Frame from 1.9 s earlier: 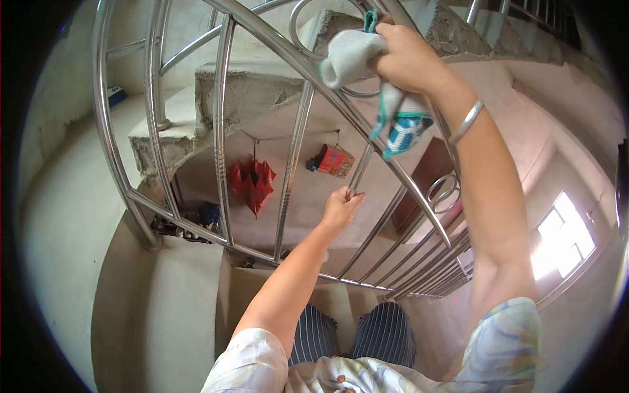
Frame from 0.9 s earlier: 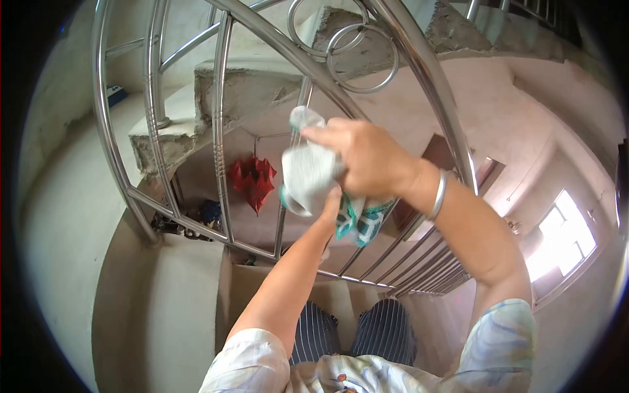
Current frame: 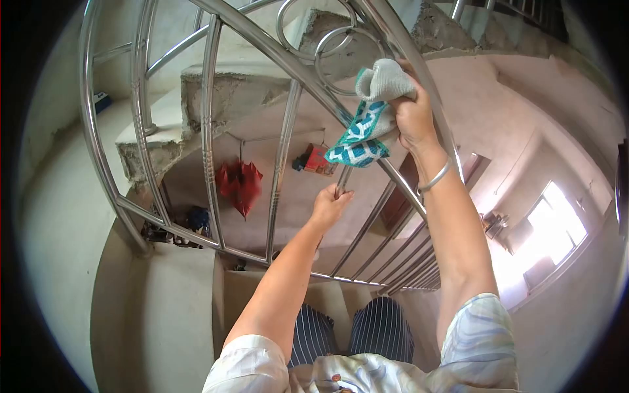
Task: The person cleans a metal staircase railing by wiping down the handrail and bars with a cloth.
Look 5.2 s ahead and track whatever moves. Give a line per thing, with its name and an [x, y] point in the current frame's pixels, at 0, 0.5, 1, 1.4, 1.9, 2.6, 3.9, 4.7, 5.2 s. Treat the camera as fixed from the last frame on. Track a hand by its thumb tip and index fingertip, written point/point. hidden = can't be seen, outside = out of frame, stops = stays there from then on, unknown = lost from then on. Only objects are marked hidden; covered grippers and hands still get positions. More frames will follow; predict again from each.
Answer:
grey and teal cleaning cloth: [371, 113] [353, 77] [399, 108] [359, 90] [393, 186] [284, 74] [313, 129] [310, 120] [315, 121]
left hand: [352, 193]/[344, 198] [351, 194]/[345, 198] [353, 193]/[347, 199] [352, 194]/[346, 199] [351, 195]/[347, 198] [294, 189]/[291, 177] [281, 145]/[280, 128] [274, 165]/[272, 158] [311, 191]/[310, 186]
right hand: [384, 93]/[385, 69] [374, 77]/[370, 48] [415, 106]/[422, 79] [379, 91]/[375, 57] [395, 181]/[404, 171] [299, 53]/[299, 39] [314, 113]/[313, 66] [311, 88]/[302, 61] [323, 98]/[313, 70]

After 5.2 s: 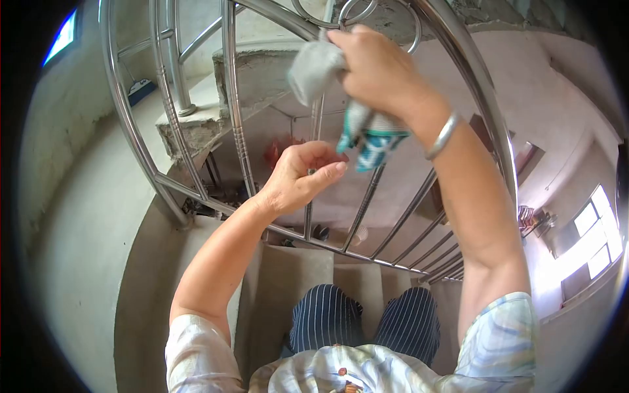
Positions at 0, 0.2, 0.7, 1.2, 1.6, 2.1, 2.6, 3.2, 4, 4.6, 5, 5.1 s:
grey and teal cleaning cloth: [344, 93] [354, 102] [367, 170] [315, 149] [307, 122] [310, 253] [368, 175] [356, 207] [349, 252] [405, 207] [368, 255] [377, 243]
left hand: [340, 170]/[342, 164] [329, 190]/[330, 183] [304, 156]/[302, 140] [322, 170]/[324, 149] [278, 159]/[277, 143] [245, 119]/[250, 132] stops
right hand: [351, 69]/[338, 39] [360, 82]/[346, 47] [378, 155]/[367, 135] [326, 146]/[332, 120] [318, 93]/[321, 78] [314, 257]/[317, 249] [360, 177]/[381, 161] [361, 206]/[369, 194] [351, 248]/[353, 239] [398, 208]/[411, 198] [373, 248]/[374, 241] [384, 236]/[387, 226]

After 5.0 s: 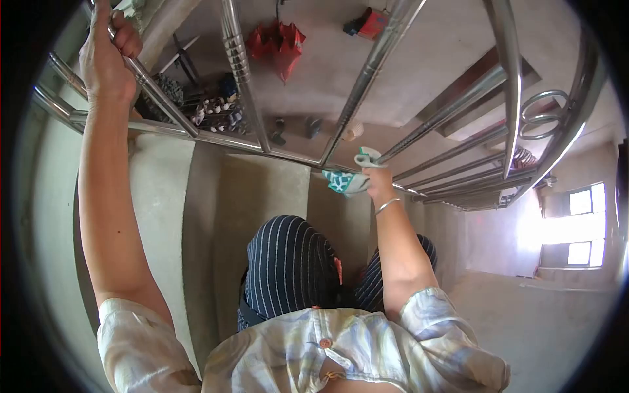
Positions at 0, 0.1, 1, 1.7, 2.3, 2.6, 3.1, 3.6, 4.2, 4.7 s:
grey and teal cleaning cloth: [356, 173] [368, 164] [460, 140] [449, 176] [426, 182] [436, 180] [443, 165] [468, 94] outside [298, 179]
left hand: [105, 5]/[118, 22] [107, 4]/[120, 22] [108, 17]/[120, 24] [100, 27]/[105, 37] [85, 35]/[88, 42] [93, 27]/[101, 40] [105, 9]/[119, 24] [104, 6]/[118, 31] stops
right hand: [363, 165]/[366, 154] [380, 156]/[385, 141] [460, 140]/[461, 137] [452, 177]/[460, 169] [427, 173]/[436, 172] [438, 177]/[441, 171] [445, 164]/[454, 154] [458, 96]/[471, 81] outside [294, 177]/[296, 168]

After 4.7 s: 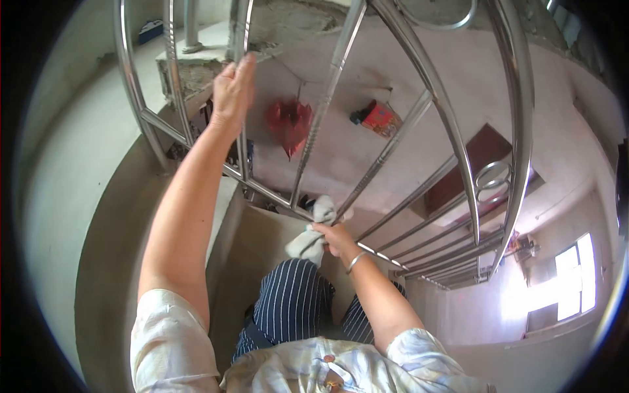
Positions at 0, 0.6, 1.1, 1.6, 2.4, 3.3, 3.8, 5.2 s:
grey and teal cleaning cloth: [314, 231] [314, 115] [294, 177] outside [177, 38] [192, 118] [174, 129] [261, 194]
left hand: [250, 56]/[247, 78] [250, 57]/[249, 83] [291, 178]/[289, 159] outside [184, 26]/[177, 5] [194, 109]/[191, 101] [170, 133]/[172, 124] [240, 174]/[249, 176]
right hand: [312, 228]/[313, 223] [305, 120]/[319, 102] [287, 203]/[298, 176] [451, 101]/[451, 106] [432, 119]/[435, 119] [429, 117]/[441, 120] [432, 115]/[445, 123] [426, 114]/[436, 122]

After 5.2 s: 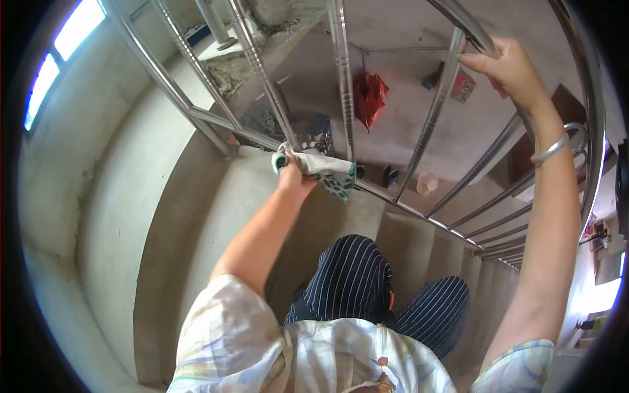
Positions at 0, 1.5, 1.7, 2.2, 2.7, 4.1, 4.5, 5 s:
grey and teal cleaning cloth: [316, 169] [338, 173] [334, 204] [391, 205] hidden [369, 46] [346, 115] outside
left hand: [292, 151]/[304, 152] [330, 186]/[341, 167] [327, 205]/[337, 186] [383, 204]/[388, 190] unknown

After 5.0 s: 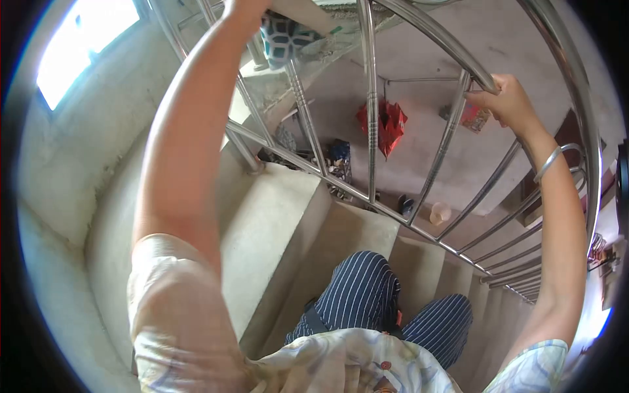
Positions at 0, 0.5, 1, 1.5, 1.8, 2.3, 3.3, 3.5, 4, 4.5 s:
grey and teal cleaning cloth: [287, 29] [325, 170] [192, 7] [274, 113] [254, 85] [243, 35] [281, 44] [310, 109] [288, 31] [320, 159]
left hand: outside [324, 162]/[313, 156] outside [267, 105]/[255, 89] [245, 83]/[242, 55] [230, 26]/[225, 5] [288, 21]/[282, 13] [308, 91]/[309, 90] outside [306, 141]/[323, 144]

